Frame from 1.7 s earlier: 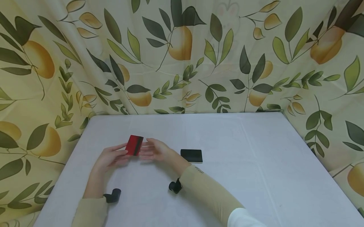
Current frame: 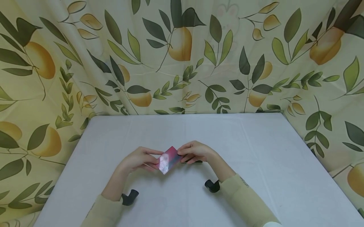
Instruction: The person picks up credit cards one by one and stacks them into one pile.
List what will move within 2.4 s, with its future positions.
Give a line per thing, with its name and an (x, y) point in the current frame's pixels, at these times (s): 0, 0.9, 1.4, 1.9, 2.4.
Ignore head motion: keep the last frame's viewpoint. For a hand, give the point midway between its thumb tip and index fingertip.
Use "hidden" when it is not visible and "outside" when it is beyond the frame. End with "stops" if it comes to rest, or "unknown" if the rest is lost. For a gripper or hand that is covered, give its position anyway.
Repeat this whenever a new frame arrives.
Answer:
red credit card with dark stripe: (169, 160) (181, 149) (188, 152) (191, 155) hidden
left hand: (168, 158) (178, 148) (185, 150) (188, 154) unknown
right hand: (184, 153) (199, 148) (205, 151) (208, 153) unknown

